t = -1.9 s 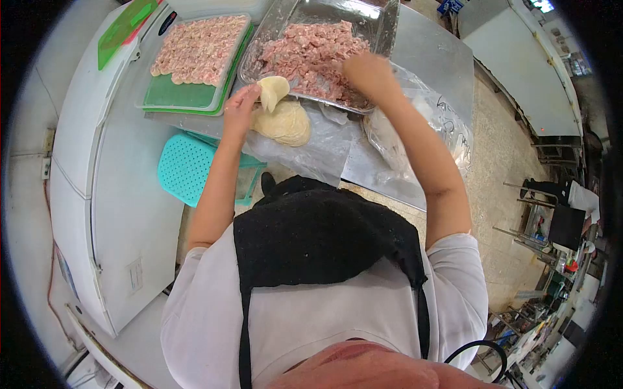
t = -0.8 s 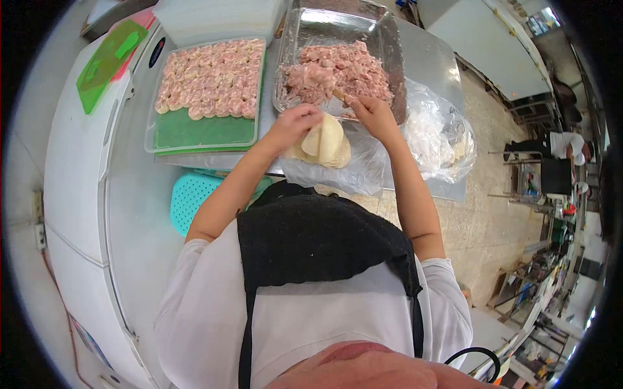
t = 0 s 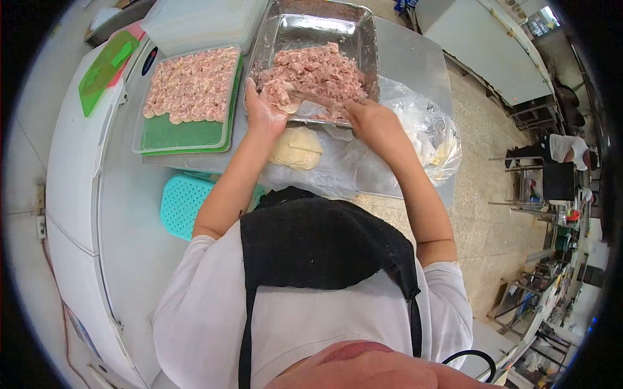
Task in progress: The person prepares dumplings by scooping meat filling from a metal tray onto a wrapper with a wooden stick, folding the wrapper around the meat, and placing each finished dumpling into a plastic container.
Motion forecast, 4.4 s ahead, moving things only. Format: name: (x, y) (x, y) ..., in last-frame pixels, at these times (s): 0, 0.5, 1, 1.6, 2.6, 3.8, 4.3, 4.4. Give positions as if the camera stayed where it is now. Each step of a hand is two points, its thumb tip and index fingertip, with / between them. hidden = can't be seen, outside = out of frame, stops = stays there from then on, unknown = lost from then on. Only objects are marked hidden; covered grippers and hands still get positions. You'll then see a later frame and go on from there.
wooden stick: (316, 98) (344, 85) (347, 103) (363, 82) (243, 102) (351, 113) (337, 114) (336, 115)
round dumpling wrapper: (282, 97) (301, 78) (322, 100) (308, 85) (163, 107) (167, 119) stops
round dumpling wrapper: hidden hidden hidden hidden hidden (311, 147) (290, 122) (288, 109)
left hand: (249, 73)/(283, 68) (285, 61)/(296, 56) (337, 108)/(341, 92) (328, 94)/(316, 63) (171, 116)/(169, 99) (317, 150)/(319, 140) (281, 111)/(284, 108) (279, 96)/(282, 91)
right hand: (343, 112)/(345, 110) (367, 99)/(364, 95) (372, 109)/(367, 107) (392, 91)/(392, 93) (265, 119)/(272, 115) (375, 104)/(377, 107) (356, 109)/(357, 111) (353, 112)/(355, 113)

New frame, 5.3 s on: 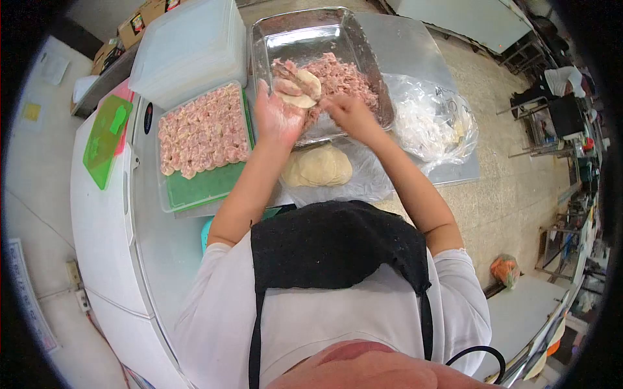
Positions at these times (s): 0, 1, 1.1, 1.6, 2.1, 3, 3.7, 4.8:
wooden stick: (303, 88) (365, 94) (357, 96) (347, 79) (365, 90) (360, 88) (346, 107) (366, 101)
round dumpling wrapper: (298, 88) (330, 92) (323, 96) (293, 100) (321, 100) (343, 101) (284, 119) (304, 102)
left hand: (261, 77)/(287, 65) (347, 96)/(334, 64) (345, 107)/(343, 84) (312, 101)/(303, 98) (343, 107)/(323, 78) (366, 107)/(337, 81) (302, 125)/(290, 104) (326, 109)/(314, 106)
right hand: (326, 103)/(329, 111) (387, 101)/(387, 110) (385, 104)/(382, 110) (380, 91)/(375, 86) (398, 99)/(391, 93) (384, 98)/(376, 95) (363, 105)/(370, 116) (387, 96)/(390, 95)

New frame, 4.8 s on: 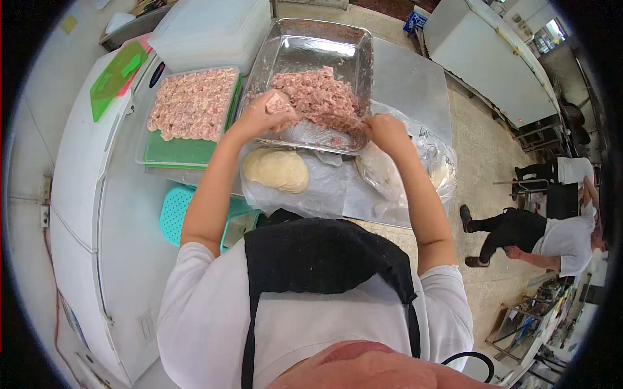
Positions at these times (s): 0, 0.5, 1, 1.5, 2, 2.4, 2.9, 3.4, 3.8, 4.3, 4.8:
wooden stick: (343, 121) (308, 125) (233, 139) (283, 147) (335, 138) (340, 137) (353, 136) (305, 201) (251, 274) (312, 336) (314, 365)
round dumpling wrapper: (277, 103) (279, 117) (190, 132) (154, 137) (153, 133) hidden hidden hidden hidden hidden hidden
round dumpling wrapper: hidden hidden hidden hidden hidden (283, 169) (263, 151) (238, 177) (237, 249) (296, 323) (278, 343)
left hand: (293, 115)/(286, 110) (296, 131)/(290, 113) (199, 143)/(198, 121) (159, 141)/(148, 120) (164, 138)/(157, 114) (275, 164)/(274, 153) (253, 142)/(258, 144) (231, 168)/(240, 158) (212, 239)/(231, 227) (257, 325)/(291, 304) (249, 346)/(275, 329)
right hand: (365, 122)/(370, 123) (342, 129)/(343, 119) (254, 152)/(260, 144) (289, 168)/(288, 166) (349, 134)/(358, 136) (354, 138)/(357, 137) (366, 145)/(365, 158) (344, 165)/(348, 167) (278, 302)/(276, 287) (339, 347)/(344, 336) (335, 373)/(339, 361)

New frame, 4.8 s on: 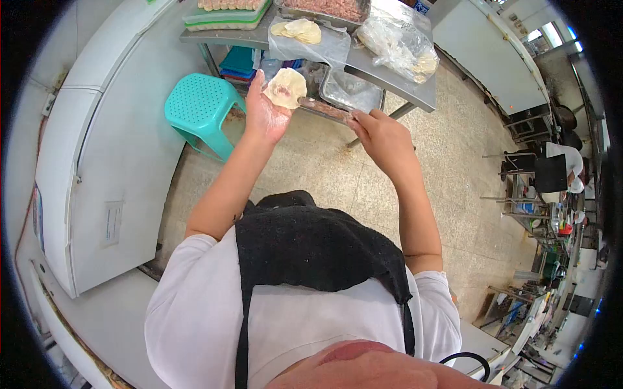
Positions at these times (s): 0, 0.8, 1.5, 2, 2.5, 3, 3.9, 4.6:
wooden stick: (325, 109) (226, 93) (360, 68) (372, 46) (360, 7) (348, 9) (327, 13) (331, 13)
round dumpling wrapper: (286, 88) (204, 82) (324, 43) (332, 27) (285, 11) (267, 6) (268, 2) (275, 6)
left hand: (259, 67)/(288, 67) (186, 66)/(208, 63) (305, 27)/(321, 28) (326, 18)/(330, 19) (279, 3)/(284, 4) outside outside outside
right hand: (352, 121)/(355, 110) (248, 114)/(254, 103) (379, 82)/(379, 76) (387, 64)/(385, 57) (362, 4)/(372, 10) (357, 1)/(359, 3) (339, 7)/(345, 10) (342, 6)/(347, 9)

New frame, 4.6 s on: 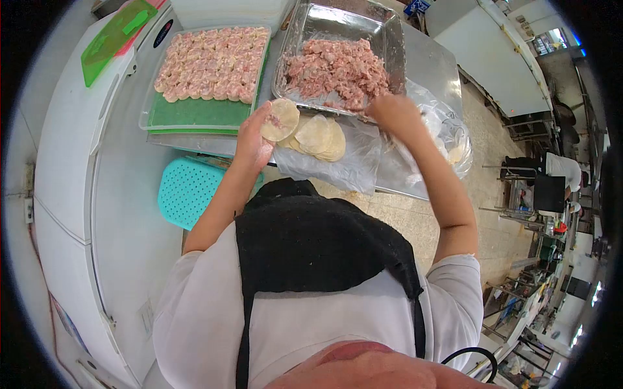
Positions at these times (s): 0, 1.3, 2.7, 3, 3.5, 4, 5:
wooden stick: (362, 115) (313, 84) (382, 88) (390, 88) (387, 88) (375, 95) (388, 83)
round dumpling wrapper: (279, 120) (277, 77) (361, 78) (355, 70) (374, 76) (345, 55) (386, 71)
left hand: (268, 103)/(278, 99) (246, 58)/(274, 52) (358, 90)/(359, 79) (359, 83)/(350, 67) (370, 92)/(365, 74) (350, 71)/(345, 46) (382, 83)/(380, 69)
right hand: (379, 106)/(384, 108) (324, 95)/(324, 87) (401, 100)/(398, 95) (405, 94)/(402, 91) (411, 101)/(404, 95) (391, 102)/(392, 101) (408, 101)/(403, 98)

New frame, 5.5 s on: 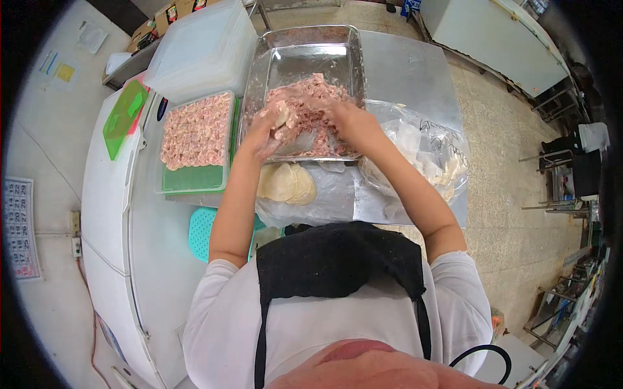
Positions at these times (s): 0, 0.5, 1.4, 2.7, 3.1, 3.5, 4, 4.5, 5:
wooden stick: (313, 101) (312, 119) (241, 163) (235, 179) (266, 178) (278, 152) (337, 88) (317, 153) hidden
round dumpling wrapper: (280, 117) (283, 126) (160, 175) (159, 164) stops
round dumpling wrapper: hidden hidden hidden hidden (288, 182) (288, 182) (288, 182) (291, 179) (276, 166)
left hand: (280, 104)/(288, 91) (299, 136)/(292, 118) (164, 178)/(156, 168) (170, 165)/(164, 147) (192, 181)/(186, 168) (209, 178)/(204, 176) (208, 171)/(204, 171) (288, 184)/(286, 178) (258, 156)/(266, 154)
right hand: (335, 113)/(336, 103) (336, 126)/(337, 117) (249, 176)/(255, 170) (237, 195)/(244, 187) (265, 197)/(274, 182) (297, 167)/(307, 167) (352, 89)/(363, 91) (338, 145)/(341, 145) (332, 144)/(336, 144)

